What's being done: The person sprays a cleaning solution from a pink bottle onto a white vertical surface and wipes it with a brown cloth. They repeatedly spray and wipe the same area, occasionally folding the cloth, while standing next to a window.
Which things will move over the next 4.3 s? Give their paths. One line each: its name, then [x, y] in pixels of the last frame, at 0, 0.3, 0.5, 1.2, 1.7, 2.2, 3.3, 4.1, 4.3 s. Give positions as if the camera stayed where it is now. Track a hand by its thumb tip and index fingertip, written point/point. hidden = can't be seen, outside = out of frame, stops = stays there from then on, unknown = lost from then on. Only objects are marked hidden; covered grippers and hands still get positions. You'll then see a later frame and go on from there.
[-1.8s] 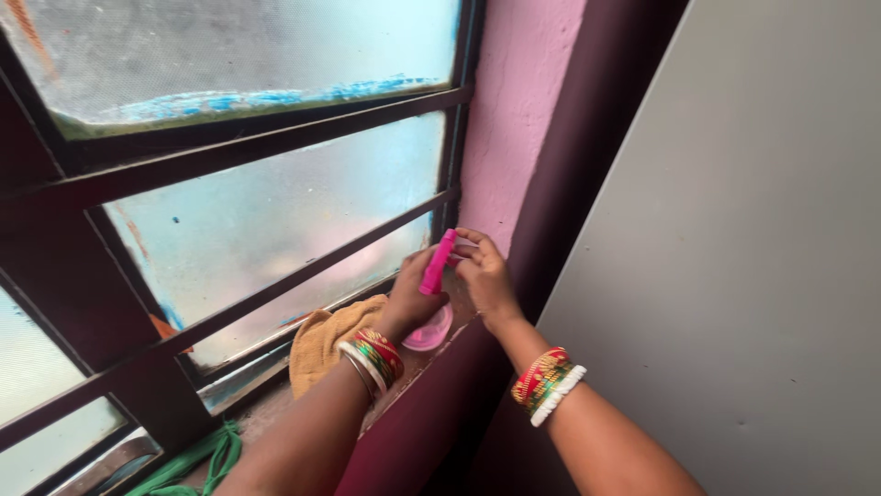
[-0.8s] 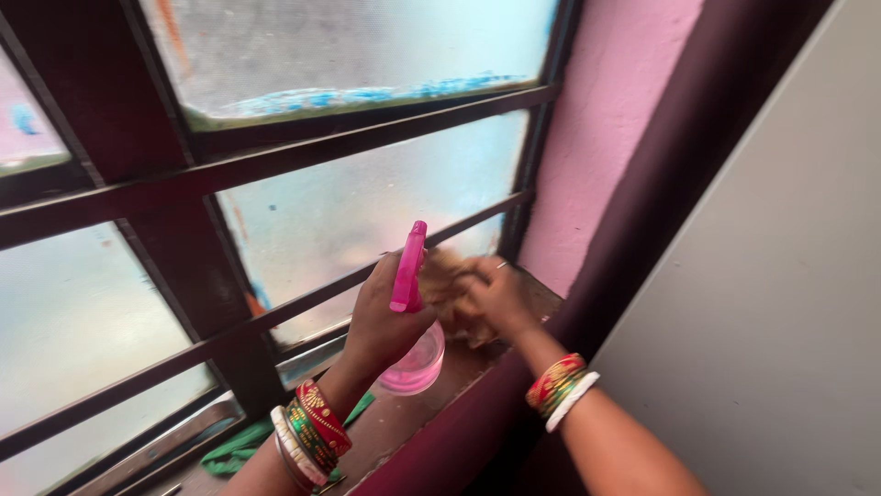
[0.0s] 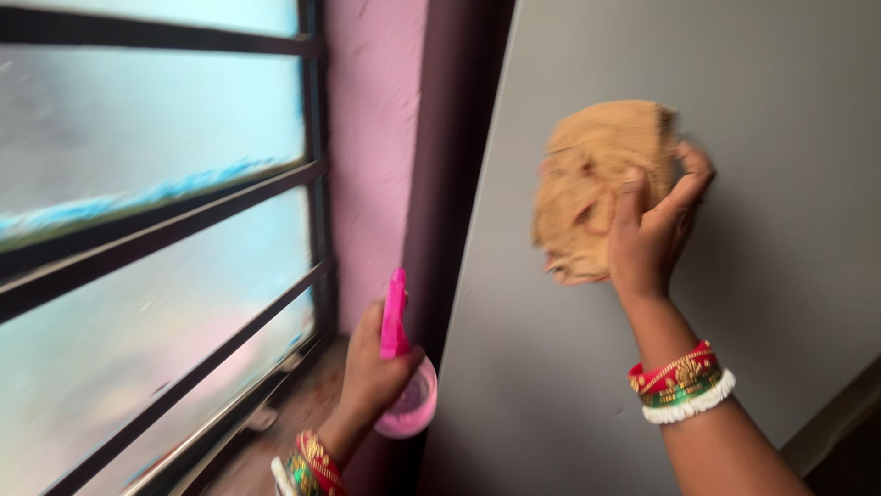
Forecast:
pink spray bottle: [410, 389] [508, 368] [559, 349] [649, 270] [672, 257] [655, 249] [622, 218] [634, 211] [648, 216]
brown cloth: [599, 190] [674, 210] [797, 181] outside [801, 150] [864, 172] [868, 79] [793, 171] outside
left hand: [413, 348]/[402, 300] [515, 326]/[505, 266] [562, 314]/[557, 255] [673, 227]/[672, 189] [693, 211]/[690, 171] [687, 202]/[681, 170] [649, 171]/[647, 144] [666, 163]/[662, 134] [680, 168]/[675, 140]
right hand: [619, 179]/[663, 159] [610, 203]/[632, 149] [720, 163]/[818, 104] [829, 151]/outside [711, 163]/[787, 83] [832, 132]/outside [796, 48]/outside [721, 160]/[763, 107] [835, 156]/outside

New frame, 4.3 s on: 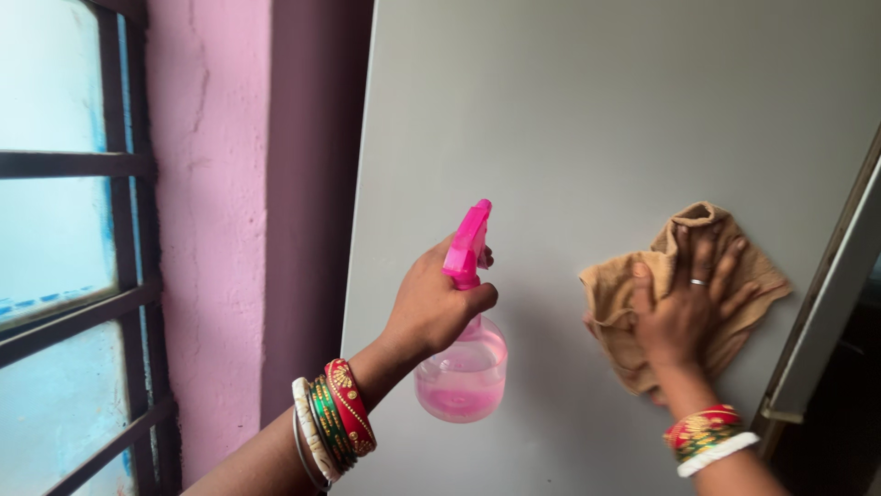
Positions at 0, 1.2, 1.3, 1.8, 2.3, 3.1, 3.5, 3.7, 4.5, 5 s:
pink spray bottle: [464, 350] [482, 357] [480, 356] [488, 352] [462, 349] [365, 323] [364, 327] [378, 332] [457, 381] [450, 385]
brown cloth: [680, 298] [636, 332] [600, 331] [703, 217] [624, 309] [544, 262] [481, 229] [466, 311] [712, 301] [567, 346]
left hand: [485, 295]/[481, 262] [504, 302]/[502, 269] [507, 301]/[501, 268] [514, 294]/[509, 262] [490, 289]/[481, 262] [387, 263]/[382, 238] [389, 267]/[381, 246] [406, 269]/[395, 248] [476, 325]/[474, 299] [471, 331]/[468, 300]
right hand: [636, 267]/[684, 225] [589, 294]/[641, 259] [545, 299]/[584, 259] [656, 177]/[697, 134] [599, 262]/[643, 229] [497, 238]/[521, 193] [414, 217]/[430, 165] [395, 318]/[398, 282] [666, 254]/[715, 210] [506, 322]/[545, 277]

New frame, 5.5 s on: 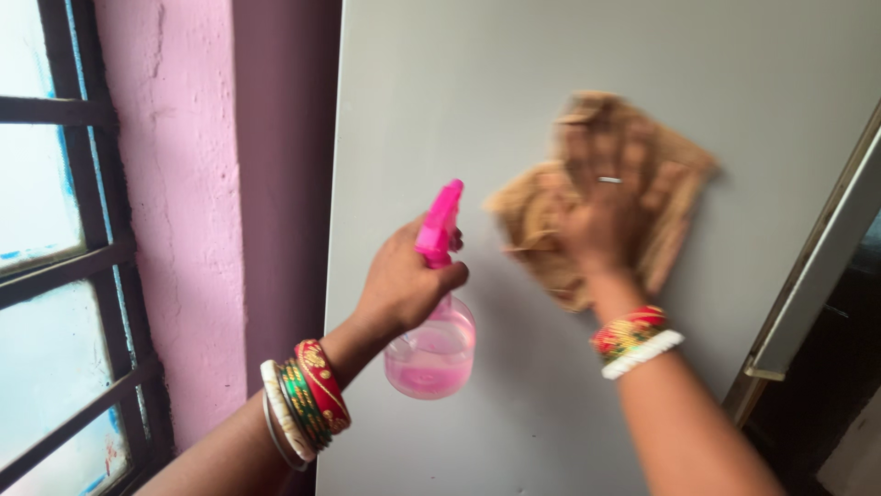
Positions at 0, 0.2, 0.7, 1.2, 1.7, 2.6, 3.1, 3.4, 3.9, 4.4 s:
pink spray bottle: [432, 331] [435, 336] [402, 336] [430, 322] [452, 332] [445, 326] [373, 321] [323, 324] [378, 345] [438, 382]
brown cloth: [600, 200] [669, 244] [500, 274] [579, 151] [688, 269] [671, 264] [615, 152] [467, 191] [483, 305] [641, 330]
left hand: [458, 271]/[450, 241] [457, 276]/[452, 246] [426, 276]/[417, 249] [453, 270]/[450, 241] [472, 276]/[470, 248] [466, 270]/[462, 241] [390, 262]/[387, 233] [337, 264]/[334, 236] [396, 290]/[393, 265] [453, 332]/[450, 302]
right hand: [546, 174]/[574, 124] [631, 208]/[674, 166] [419, 281]/[434, 226] [528, 121]/[548, 69] [666, 228]/[707, 190] [644, 215]/[683, 181] [559, 108]/[612, 55] [387, 187]/[404, 118] [433, 302]/[433, 259] [607, 299]/[644, 263]

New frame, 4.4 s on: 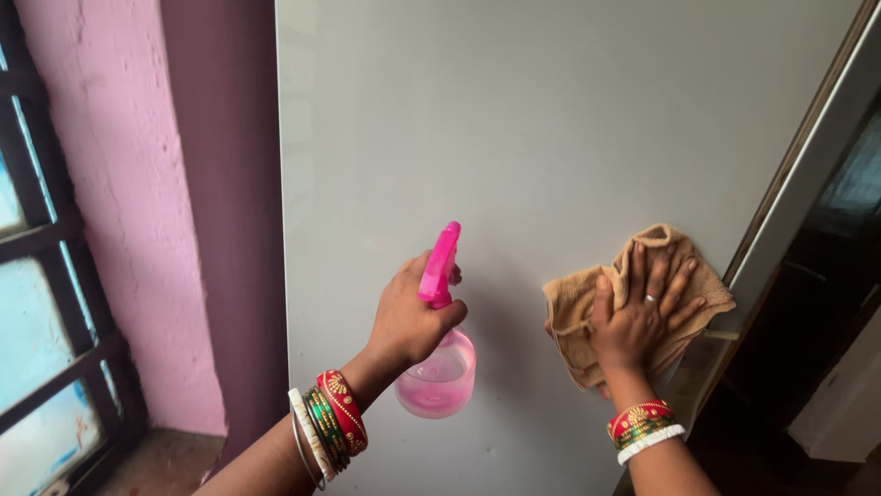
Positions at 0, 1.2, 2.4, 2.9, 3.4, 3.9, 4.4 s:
pink spray bottle: [439, 357] [430, 402] [266, 412] [274, 381] [371, 355] [382, 339] [397, 334]
brown cloth: [633, 306] [531, 322] [432, 214] [377, 301] [552, 193] [496, 294] [611, 181]
left hand: [453, 310]/[450, 280] [444, 353]/[438, 321] [263, 364]/[261, 329] [276, 328]/[273, 298] [377, 305]/[378, 273] [393, 290]/[390, 259] [406, 286]/[402, 257]
right hand: [602, 276]/[639, 241] [477, 314]/[487, 273] [375, 195]/[394, 143] [307, 310]/[309, 258] [496, 165]/[531, 117] [439, 269]/[466, 228] [561, 145]/[598, 96]

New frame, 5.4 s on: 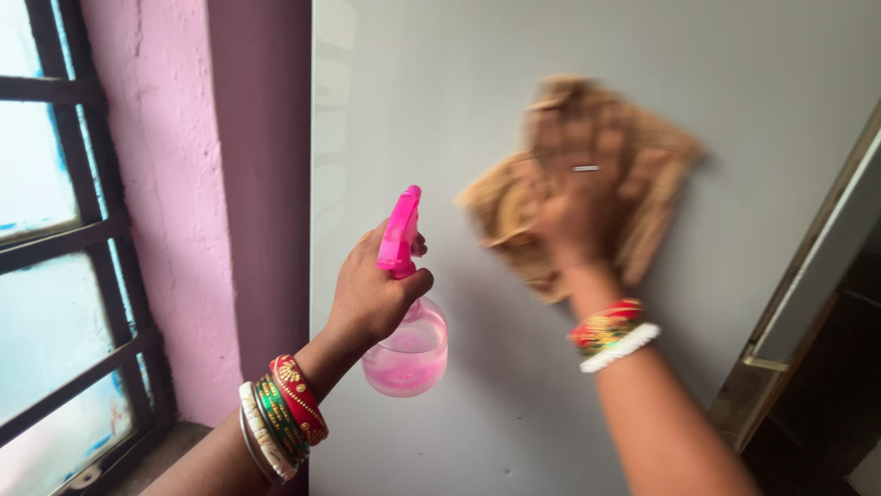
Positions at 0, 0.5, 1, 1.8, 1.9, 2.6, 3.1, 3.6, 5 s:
pink spray bottle: [409, 328] [362, 380] [241, 440] outside outside stops
brown cloth: [581, 190] [545, 305] [305, 349] [145, 489] [157, 486] [287, 475] [369, 413] [429, 460] [372, 400]
left hand: [419, 276]/[416, 247] [362, 333]/[356, 302] [217, 395]/[202, 361] outside/[9, 458] outside [266, 426]/[279, 404] [330, 442]/[335, 390] [391, 392]/[405, 393] [173, 427]/[112, 403]
right hand: [520, 170]/[550, 114] [494, 276]/[537, 238] [292, 350]/[264, 311] [161, 435]/[136, 396] [167, 436]/[145, 397] [340, 454]/[336, 425] [431, 401]/[425, 382] [520, 437]/[497, 399] [425, 357]/[373, 325]

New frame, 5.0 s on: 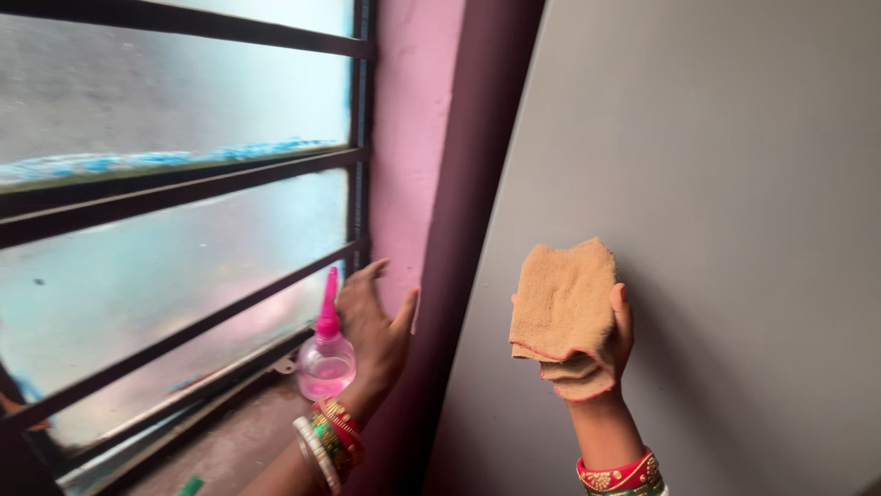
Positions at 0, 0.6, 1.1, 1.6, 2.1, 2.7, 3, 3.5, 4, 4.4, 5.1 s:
brown cloth: [566, 314] [468, 319] [499, 353] [532, 420] [521, 408] [554, 425] [558, 448] [536, 417] [537, 460] [593, 448] [634, 331]
left hand: [413, 292]/[382, 264] [446, 291]/[435, 286] [490, 312]/[488, 303] [546, 347]/[543, 335] [569, 348]/[554, 335] [587, 346]/[568, 333] [613, 349]/[605, 332] [562, 329]/[546, 315] [577, 375]/[570, 363] [608, 415]/[610, 379] [469, 299]/[467, 280]
right hand: [629, 288]/[575, 256] [499, 299]/[490, 267] [520, 335]/[529, 304] [562, 352]/[578, 326] [561, 377]/[577, 323] [613, 376]/[628, 375] [608, 394]/[585, 363] [585, 445]/[573, 410] [611, 422]/[588, 389] [632, 375]/[634, 355] [716, 301]/[663, 278]

